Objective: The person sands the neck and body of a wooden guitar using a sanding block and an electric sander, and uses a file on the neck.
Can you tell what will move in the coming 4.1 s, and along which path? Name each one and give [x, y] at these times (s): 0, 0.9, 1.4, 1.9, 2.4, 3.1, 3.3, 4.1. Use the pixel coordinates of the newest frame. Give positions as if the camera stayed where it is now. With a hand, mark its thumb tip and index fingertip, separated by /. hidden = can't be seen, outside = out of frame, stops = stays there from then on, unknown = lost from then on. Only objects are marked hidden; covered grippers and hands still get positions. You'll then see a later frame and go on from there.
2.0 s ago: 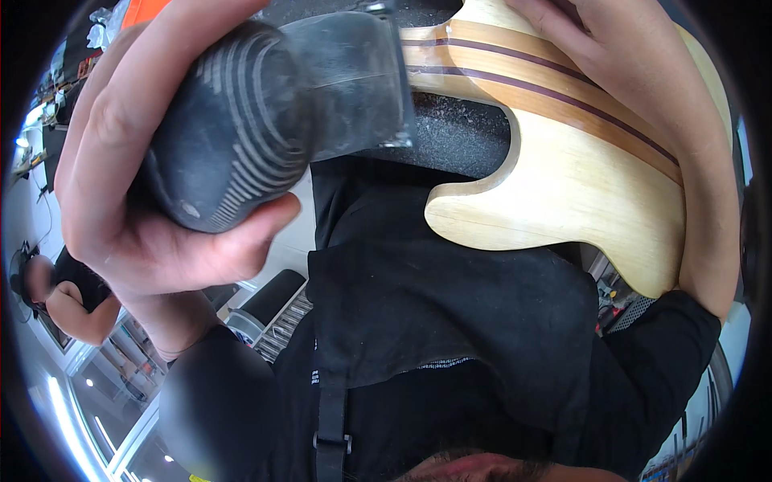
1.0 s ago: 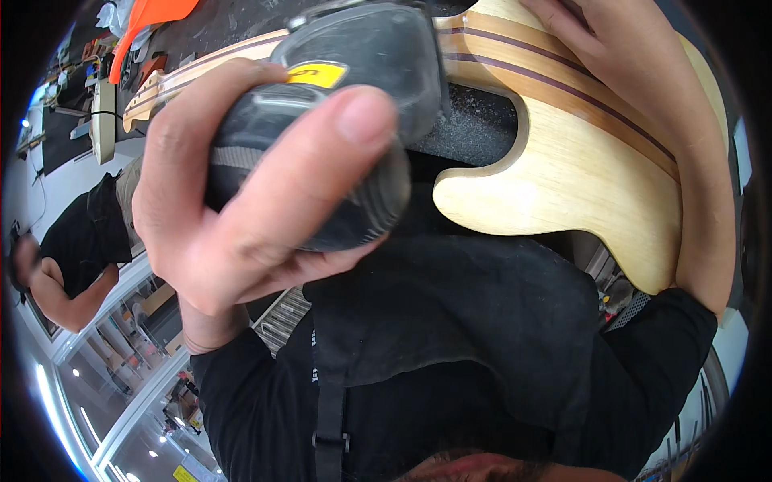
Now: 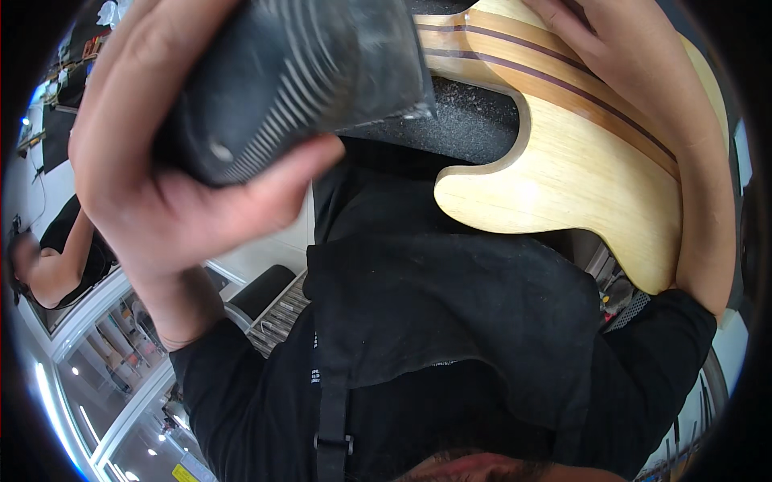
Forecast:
black electric palm sander: [302, 75] [335, 30] [363, 27] [344, 12] [332, 9] [348, 4] outside outside
left hand: [338, 131]/outside [314, 128]/outside [259, 91]/outside [294, 93]/outside [288, 80]/outside [293, 53]/outside [292, 44]/outside [279, 26]/outside

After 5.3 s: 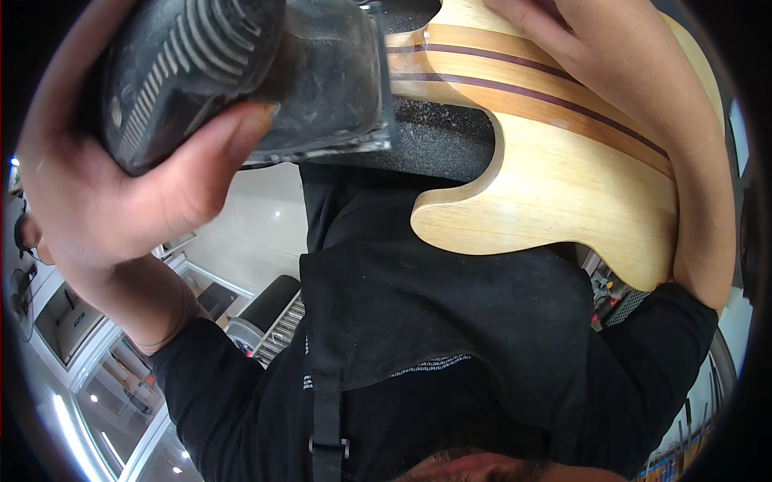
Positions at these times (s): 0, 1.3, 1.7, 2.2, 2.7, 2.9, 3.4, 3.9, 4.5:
black electric palm sander: [251, 75] [200, 155] [270, 157] [242, 110] [248, 65] [230, 57] [224, 54] [220, 50] [231, 33]
left hand: [235, 151]/outside [196, 180]/[118, 120] [270, 176]/[199, 85] [309, 127]/outside [232, 170]/[203, 1] [224, 168]/outside [208, 166]/outside [194, 157]/outside [186, 132]/outside
right hand: outside outside [490, 6]/outside outside outside outside outside outside outside

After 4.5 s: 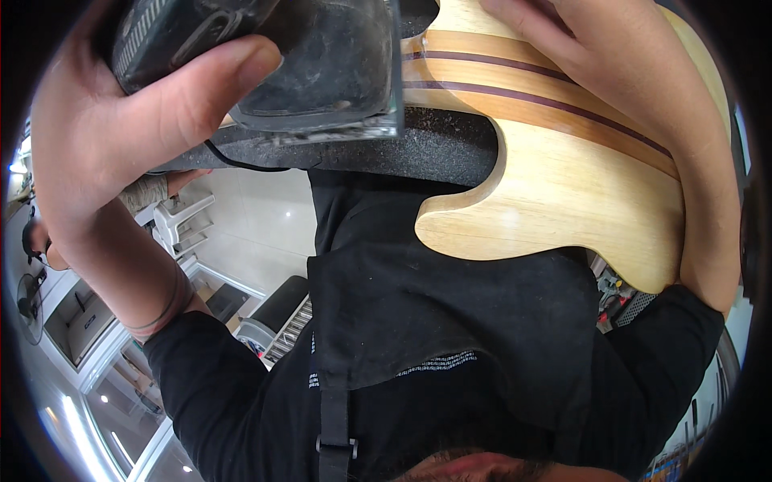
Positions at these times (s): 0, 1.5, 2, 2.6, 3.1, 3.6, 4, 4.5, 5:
black electric palm sander: [275, 54] [303, 64] [290, 55] [279, 69] [279, 87] [275, 82] [290, 81] [276, 109] [295, 123]
left hand: [233, 144]/outside [252, 118]/outside [241, 113]/outside [231, 128]/outside [237, 124]/outside [228, 121]/outside [221, 144]/outside [238, 157]/outside [258, 155]/outside
right hand: outside [500, 9]/outside outside [504, 4]/[508, 1] [502, 12]/[504, 5] [505, 2]/[506, 3] outside outside/[520, 3] [510, 16]/[514, 12]

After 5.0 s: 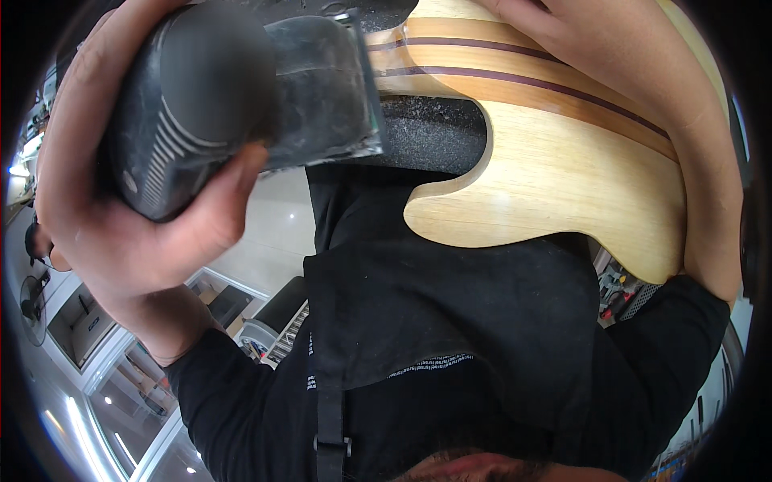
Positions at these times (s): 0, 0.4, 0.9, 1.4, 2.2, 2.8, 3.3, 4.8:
black electric palm sander: [244, 102] [272, 113] [254, 136] [268, 155] [281, 164] [290, 166] [309, 176] [336, 186]
left hand: [213, 140]/outside [244, 159]/outside [262, 168]/[182, 25] [286, 173]/[202, 37] [297, 179]/[209, 72] [318, 201]/[230, 105] [346, 205]/[265, 131] [366, 220]/[356, 228]

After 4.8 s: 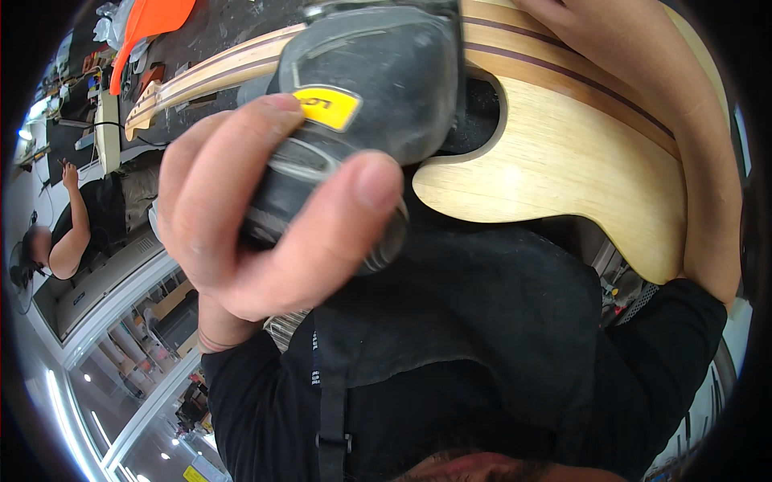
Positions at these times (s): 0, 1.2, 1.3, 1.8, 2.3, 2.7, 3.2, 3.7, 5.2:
black electric palm sander: [352, 133] [304, 89] [285, 83] [247, 62] [229, 62] [215, 42] [211, 28] [209, 24] outside
left hand: [375, 186]/[381, 155] [299, 122]/outside [279, 120]/outside [241, 122]/outside [216, 119]/outside [206, 110]/outside [189, 96]/outside [189, 75]/outside [232, 19]/outside

